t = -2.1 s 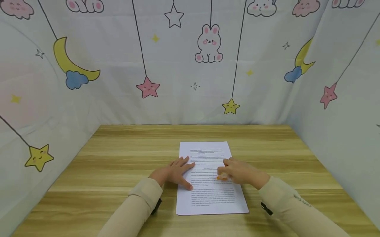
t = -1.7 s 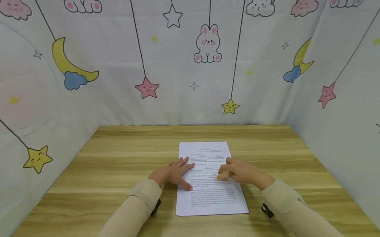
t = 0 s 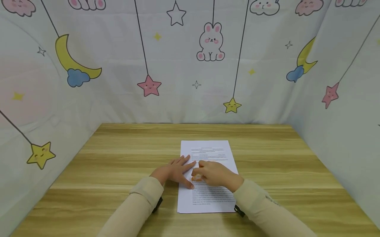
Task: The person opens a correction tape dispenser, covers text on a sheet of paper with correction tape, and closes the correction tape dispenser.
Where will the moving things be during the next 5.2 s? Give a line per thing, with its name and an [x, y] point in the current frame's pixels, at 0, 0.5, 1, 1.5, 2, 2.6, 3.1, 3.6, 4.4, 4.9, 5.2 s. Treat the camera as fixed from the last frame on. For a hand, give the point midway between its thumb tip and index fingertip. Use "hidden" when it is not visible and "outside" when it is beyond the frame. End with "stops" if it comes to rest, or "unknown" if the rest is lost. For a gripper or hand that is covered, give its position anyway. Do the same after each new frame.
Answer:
orange correction tape dispenser: [198, 177] [198, 177] [200, 178] [200, 176] [199, 177] [201, 177] [199, 178] [203, 177] [202, 177] [208, 176] [210, 176]
right hand: [194, 175] [194, 176] [196, 176] [196, 173] [193, 177] [196, 174] [193, 177] [199, 174] [197, 176] [203, 175] [206, 175]

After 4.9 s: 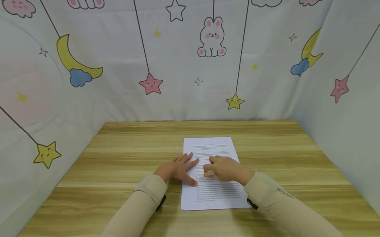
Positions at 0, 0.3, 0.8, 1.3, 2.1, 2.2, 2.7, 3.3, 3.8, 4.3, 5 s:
orange correction tape dispenser: [210, 174] [213, 173] [220, 173] [230, 173] [242, 172] [245, 171] [247, 168] [228, 173] [206, 181] [202, 183] [203, 183]
right hand: [206, 173] [209, 172] [214, 172] [225, 172] [238, 171] [241, 169] [242, 166] [225, 171] [201, 179] [197, 183] [196, 183]

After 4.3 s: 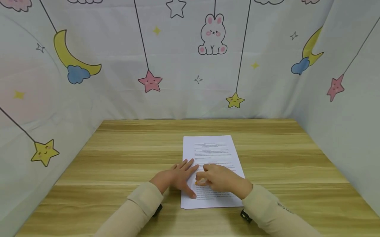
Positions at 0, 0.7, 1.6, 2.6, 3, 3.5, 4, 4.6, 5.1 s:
orange correction tape dispenser: [202, 182] [203, 182] [210, 182] [221, 181] [225, 181] [232, 180] [239, 180] [244, 180] [252, 178]
right hand: [197, 181] [196, 182] [206, 180] [217, 180] [221, 179] [229, 178] [235, 178] [241, 178] [248, 176]

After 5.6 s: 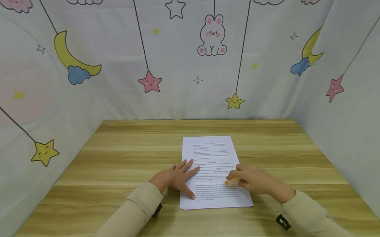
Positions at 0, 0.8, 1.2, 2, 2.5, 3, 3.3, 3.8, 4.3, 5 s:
orange correction tape dispenser: [232, 182] [226, 185] [227, 185] [232, 185] [239, 185] [245, 183] [247, 181] [234, 180] [209, 187] [202, 193]
right hand: [230, 179] [222, 184] [223, 184] [228, 183] [237, 182] [242, 181] [241, 180] [230, 178] [206, 184] [198, 192]

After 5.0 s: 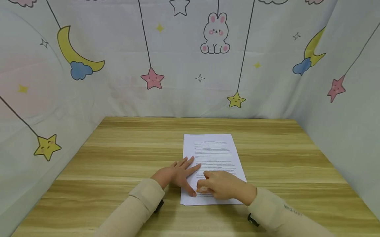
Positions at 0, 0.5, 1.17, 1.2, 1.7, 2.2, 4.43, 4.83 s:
orange correction tape dispenser: [204, 190] [204, 189] [210, 189] [211, 189] [219, 188] [224, 188] [236, 189] [236, 190]
right hand: [199, 189] [198, 189] [204, 189] [205, 189] [212, 188] [218, 188] [232, 186] [232, 187]

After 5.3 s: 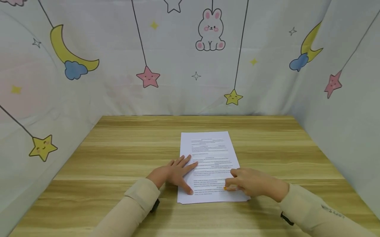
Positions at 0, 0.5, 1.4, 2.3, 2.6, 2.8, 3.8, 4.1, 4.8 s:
orange correction tape dispenser: [232, 188] [236, 187] [246, 185] [209, 187] [202, 189] [200, 189] [203, 190] [207, 190] [221, 189]
right hand: [228, 186] [233, 185] [240, 184] [206, 184] [198, 186] [196, 187] [198, 189] [201, 189] [215, 189]

